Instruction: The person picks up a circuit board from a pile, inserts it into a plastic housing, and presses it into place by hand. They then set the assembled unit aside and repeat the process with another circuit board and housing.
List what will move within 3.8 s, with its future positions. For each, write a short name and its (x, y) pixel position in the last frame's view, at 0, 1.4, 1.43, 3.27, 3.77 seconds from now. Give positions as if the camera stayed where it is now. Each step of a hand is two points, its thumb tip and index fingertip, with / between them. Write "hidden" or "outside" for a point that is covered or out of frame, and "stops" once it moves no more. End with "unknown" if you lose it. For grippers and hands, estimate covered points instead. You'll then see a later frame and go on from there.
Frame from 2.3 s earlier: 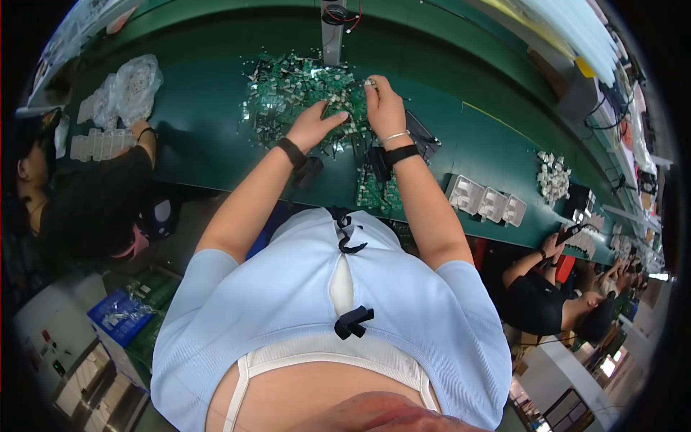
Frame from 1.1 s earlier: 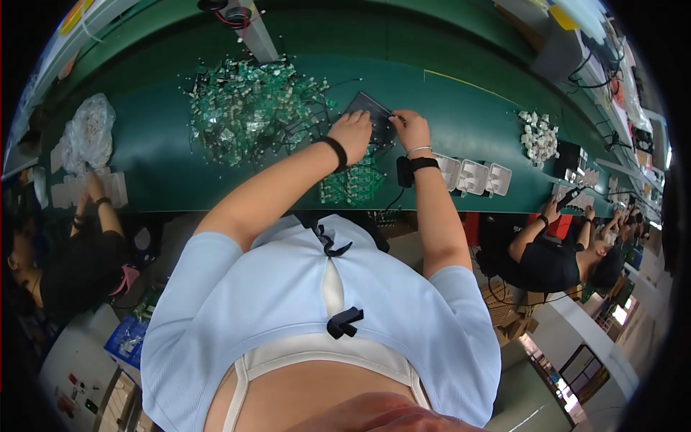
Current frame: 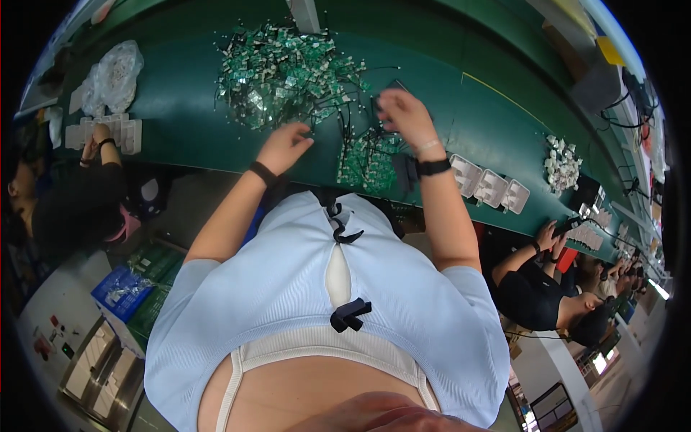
green circuit board panel with wires: hidden hidden hidden (325, 144) (350, 171)
left hand: (310, 143)/(307, 131) (347, 154)/(343, 148) (346, 153)/(343, 147) (309, 132)/(326, 121) (329, 141)/(339, 135)
right hand: (379, 103)/(379, 97) (355, 123)/(362, 112) (355, 132)/(362, 120) (365, 192)/(365, 191) (419, 204)/(419, 196)

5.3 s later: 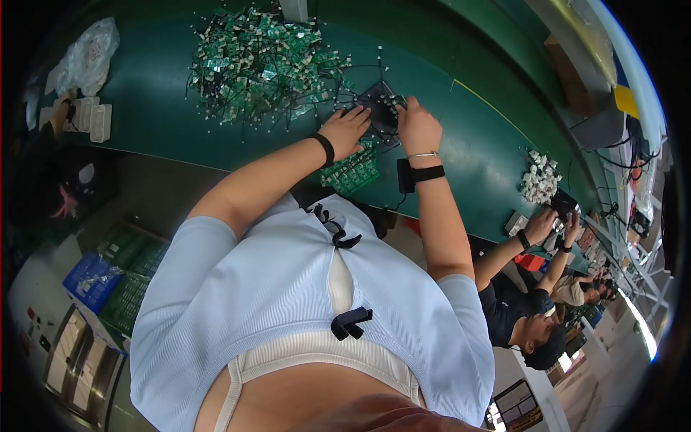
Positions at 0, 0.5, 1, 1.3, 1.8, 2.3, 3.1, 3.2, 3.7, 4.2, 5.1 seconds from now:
green circuit board panel with wires: (393, 110) (418, 100) (413, 117) (376, 124) (348, 168) (386, 165) (394, 122) (394, 124) (388, 126) (391, 117) (350, 104)
left hand: (358, 147)/(369, 121) (357, 150)/(367, 123) (371, 139)/(379, 114) (356, 140)/(366, 120) (328, 175)/(342, 162) (348, 160)/(356, 144) (352, 177)/(372, 160) (352, 176)/(372, 161) (358, 164)/(372, 135) (353, 154)/(362, 119) (341, 124)/(349, 101)
right hand: (400, 108)/(410, 106) (426, 87)/(428, 83) (436, 138)/(432, 124) (386, 165)/(391, 141) (410, 141)/(379, 130) (408, 158)/(412, 149) (404, 118)/(410, 110) (403, 119)/(409, 111) (395, 128)/(402, 119) (399, 105)/(406, 90) (368, 80)/(370, 67)

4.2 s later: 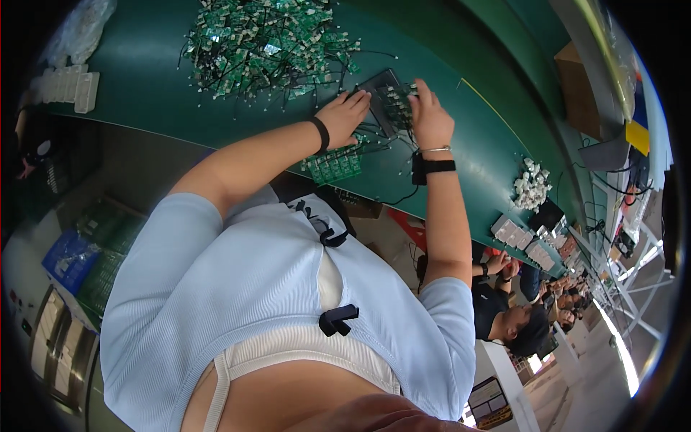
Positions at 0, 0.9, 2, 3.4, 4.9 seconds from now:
green circuit board panel with wires: (399, 107) (362, 89) (315, 18) hidden hidden
green circuit board panel with wires: (333, 164) (333, 164) hidden (393, 161) (405, 105)
left hand: (353, 139)/(367, 104) (351, 109)/(361, 85) (294, 35)/outside (345, 148)/(349, 138) (345, 115)/(360, 90)
right hand: (409, 97)/(419, 82) (386, 67)/(391, 54) (345, 17)/(360, 12) (416, 170)/(415, 166) (421, 83)/(428, 78)

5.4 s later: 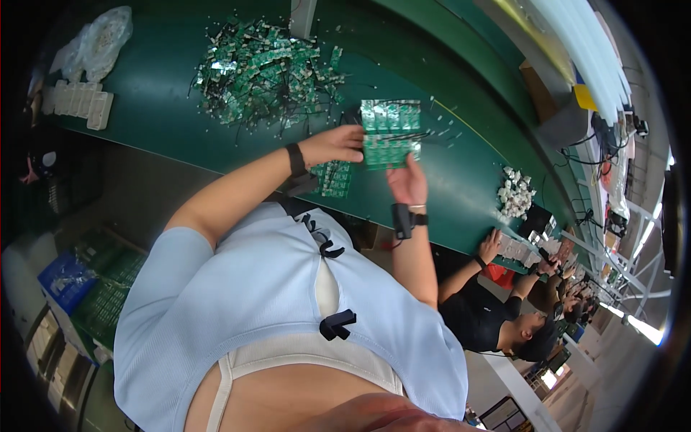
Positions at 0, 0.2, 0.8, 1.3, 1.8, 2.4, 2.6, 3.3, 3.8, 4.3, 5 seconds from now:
black slotted block: (355, 117) (355, 117) (355, 117) (355, 117) (355, 117) (355, 117) (355, 117) (355, 117) (355, 117) (355, 117) (369, 130)
green circuit board panel with wires: (391, 134) (363, 136) (331, 181) (388, 156) (375, 146) (369, 134) (379, 137) (364, 121) (329, 76) (292, 54) hidden
left hand: (360, 150)/(365, 132) (356, 152)/(366, 139) (320, 189)/(326, 187) (334, 147)/(343, 124) (323, 141)/(336, 118) (326, 134)/(343, 118) (327, 136)/(345, 119) (350, 135)/(349, 119) (307, 92)/(296, 77) (273, 73)/(263, 44) (279, 145)/(293, 124)
right hand: (410, 154)/(402, 142) (381, 170)/(375, 153) (354, 157)/(350, 148) (402, 151)/(409, 148) (378, 143)/(387, 140) (374, 127)/(385, 124) (393, 120)/(400, 120) (388, 104)/(387, 104) (345, 59)/(351, 64) (317, 49)/(316, 61) (361, 156)/(397, 139)

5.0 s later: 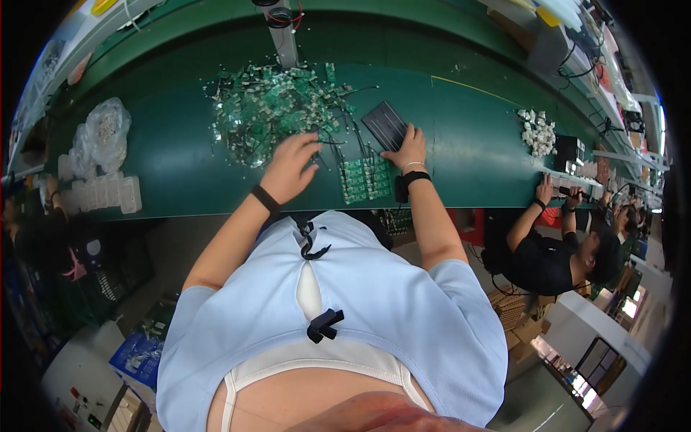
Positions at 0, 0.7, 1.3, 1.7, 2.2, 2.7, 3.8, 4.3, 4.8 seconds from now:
black slotted block: (385, 126) (416, 133) (423, 129) (427, 135) (432, 131) (420, 126) (432, 124) (436, 128) (444, 139)
bunch of thin green board strips: hidden hidden hidden hidden (407, 113) (401, 122) (407, 131) (428, 143) (437, 159)
left hand: (313, 168)/(319, 146) (395, 147)/(409, 110) (411, 143)/(416, 119) (416, 135)/(414, 131) (397, 114)/(401, 112) (404, 141)/(407, 131) (410, 156)/(413, 137) (423, 156)/(423, 149) (421, 164)/(423, 153)
right hand: (388, 152)/(413, 125) (417, 150)/(433, 112) (420, 149)/(438, 108) (427, 154)/(444, 113) (429, 155)/(450, 115) (415, 147)/(434, 106) (431, 143)/(459, 101) (442, 152)/(467, 96) (447, 164)/(474, 100)

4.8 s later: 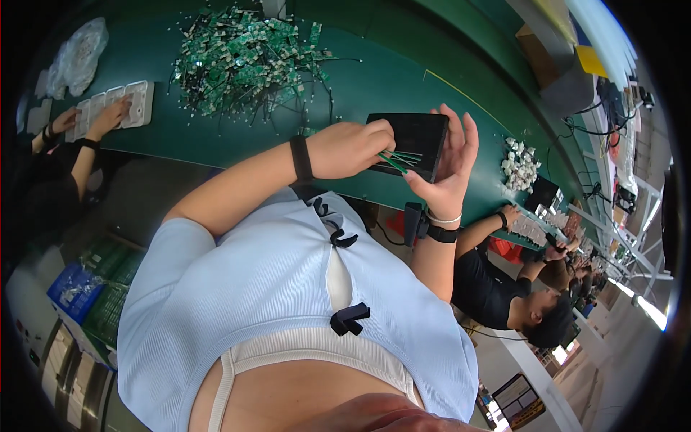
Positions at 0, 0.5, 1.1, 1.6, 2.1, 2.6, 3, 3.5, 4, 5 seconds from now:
black slotted block: (408, 145) (407, 149) (405, 155) (411, 143) (427, 136) (402, 142) (406, 147) (406, 156) (412, 158) (433, 133)
bunch of thin green board strips: (397, 160) (388, 152) (381, 188) (357, 100) (351, 115) (361, 116) (375, 148) (363, 181) (365, 191) (365, 125)
left hand: (378, 160)/(384, 149) (370, 154)/(380, 144) (361, 164)/(380, 155) (349, 116)/(353, 111) (346, 123)/(340, 119) (352, 123)/(348, 119) (361, 149)/(368, 144) (357, 173)/(364, 169) (353, 174)/(364, 171) (354, 140)/(354, 127)
right hand: (404, 172)/(465, 112) (400, 176)/(469, 116) (388, 182)/(457, 121) (418, 166)/(480, 118) (427, 150)/(481, 123) (394, 152)/(433, 125) (401, 164)/(452, 125) (389, 185)/(453, 131) (388, 196)/(459, 134) (432, 146)/(487, 135)

